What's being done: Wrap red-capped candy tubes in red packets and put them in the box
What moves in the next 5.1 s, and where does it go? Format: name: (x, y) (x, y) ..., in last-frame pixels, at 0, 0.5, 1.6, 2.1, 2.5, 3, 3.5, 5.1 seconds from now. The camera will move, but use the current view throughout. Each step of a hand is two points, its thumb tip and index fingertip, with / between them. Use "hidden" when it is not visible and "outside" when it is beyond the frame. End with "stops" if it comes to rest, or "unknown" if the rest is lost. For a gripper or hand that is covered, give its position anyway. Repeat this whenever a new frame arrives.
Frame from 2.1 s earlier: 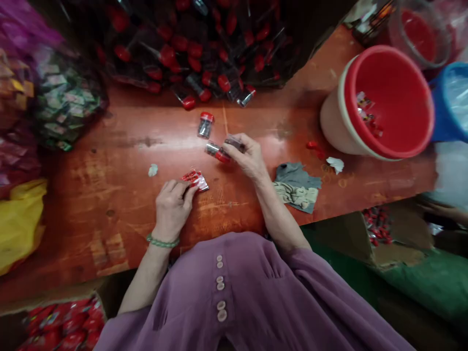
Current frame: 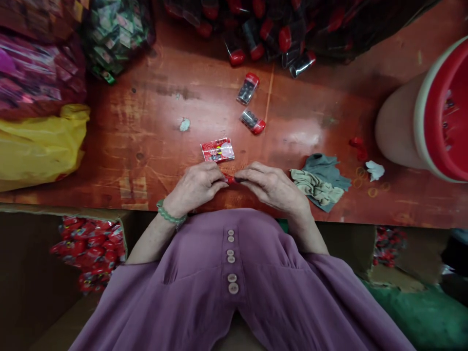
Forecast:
red-capped candy tube: (237, 179) (237, 182) (240, 171) (239, 168) (231, 168) (229, 164) (222, 162) hidden
red printed packet: (224, 180) (219, 182) (216, 163) (215, 161) (208, 156) (209, 152) (208, 154) hidden
left hand: (228, 182)/(225, 184) (230, 186)/(230, 186) (230, 167)/(230, 170) (230, 165)/(230, 169) (220, 163)/(220, 162) (225, 159)/(225, 167) (224, 161)/(226, 168) (197, 193)/(194, 171)
right hand: (243, 182)/(231, 178) (234, 186)/(225, 182) (231, 172)/(228, 161) (228, 169)/(228, 160) (228, 174)/(227, 167) (221, 172)/(225, 170) (224, 170)/(229, 170) (303, 174)/(303, 184)

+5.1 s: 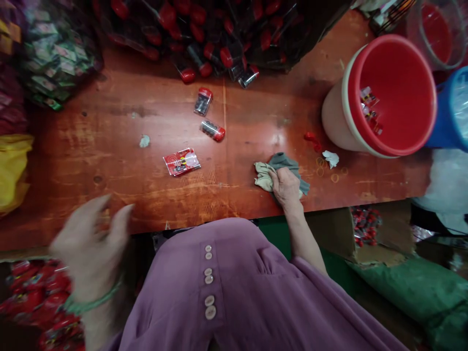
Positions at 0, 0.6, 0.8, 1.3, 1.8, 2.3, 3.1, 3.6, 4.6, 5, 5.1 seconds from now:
red-capped candy tube: (212, 130) (212, 130) (212, 130) (212, 129) (213, 140) (232, 159) (216, 167) (217, 163) (208, 174) (210, 183) (210, 183)
red printed packet: (181, 162) (181, 162) (181, 162) (181, 162) (181, 162) (182, 158) (185, 160) (180, 159) (184, 181) (186, 186) (186, 187)
grey and pale green cloth: (279, 175) (269, 181) (268, 180) (273, 179) stops
left hand: (159, 207)/(150, 184) (263, 174)/(257, 176) (265, 174)/(256, 173) (189, 172)/(192, 159) (184, 168)/(186, 162) (192, 167)/(193, 165) (183, 163)/(186, 167) (181, 164)/(184, 167) (196, 182)/(189, 185) (199, 188)/(195, 189) (198, 188)/(198, 188)
right hand: (269, 171)/(272, 181) (268, 176)/(263, 178) (268, 170)/(268, 176) (216, 138)/(220, 133) (200, 146)/(203, 126) (230, 156)/(231, 155) (217, 158)/(215, 160) (216, 157)/(217, 158) (206, 180)/(200, 175) (207, 187)/(199, 183) (206, 188)/(196, 184)

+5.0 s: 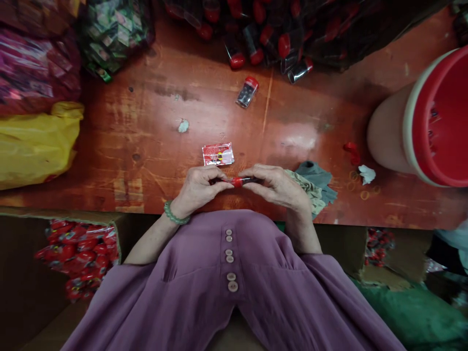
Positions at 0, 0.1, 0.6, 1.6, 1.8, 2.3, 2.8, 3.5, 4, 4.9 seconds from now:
red-capped candy tube: (246, 180) (246, 181) (243, 181) (236, 165) (237, 165) (234, 167) (230, 167) stops
red printed packet: (222, 179) (221, 180) (222, 181) (209, 158) stops
left hand: (234, 183)/(229, 184) (234, 184)/(232, 183) (237, 183)/(237, 184) (223, 161)/(224, 159) (226, 159)/(225, 156) (225, 159)/(225, 156) (221, 158)/(222, 158) (218, 163)/(221, 163) (221, 163)/(222, 162) (217, 161)/(220, 161)
right hand: (244, 184)/(236, 179) (243, 185)/(233, 179) (240, 187)/(224, 178) (227, 171)/(221, 152) (228, 171)/(223, 152) (226, 174)/(222, 154) (221, 175)/(223, 152) (221, 175)/(223, 156) (225, 174)/(229, 160) (221, 177)/(221, 162)

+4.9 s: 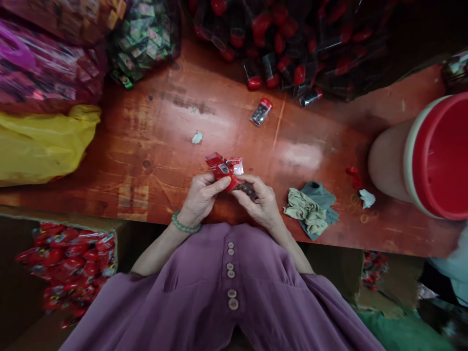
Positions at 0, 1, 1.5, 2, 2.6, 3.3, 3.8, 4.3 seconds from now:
red-capped candy tube: (243, 187) (244, 180) (237, 180) (237, 185) (241, 184) (233, 182) (201, 197) hidden
red printed packet: (222, 170) (224, 164) (214, 168) (214, 171) (224, 171) (232, 182) (201, 197) hidden
left hand: (232, 178)/(234, 177) (231, 174)/(233, 182) (228, 172)/(228, 173) (230, 178)/(231, 175) (240, 181)/(242, 181) (242, 192)/(245, 192) (209, 207)/(213, 198) unknown
right hand: (233, 192)/(234, 178) (238, 182)/(237, 169) (230, 188)/(231, 170) (235, 192)/(232, 180) (235, 193)/(238, 185) (235, 201)/(244, 196) (216, 219)/(225, 207) (235, 179)/(230, 170)

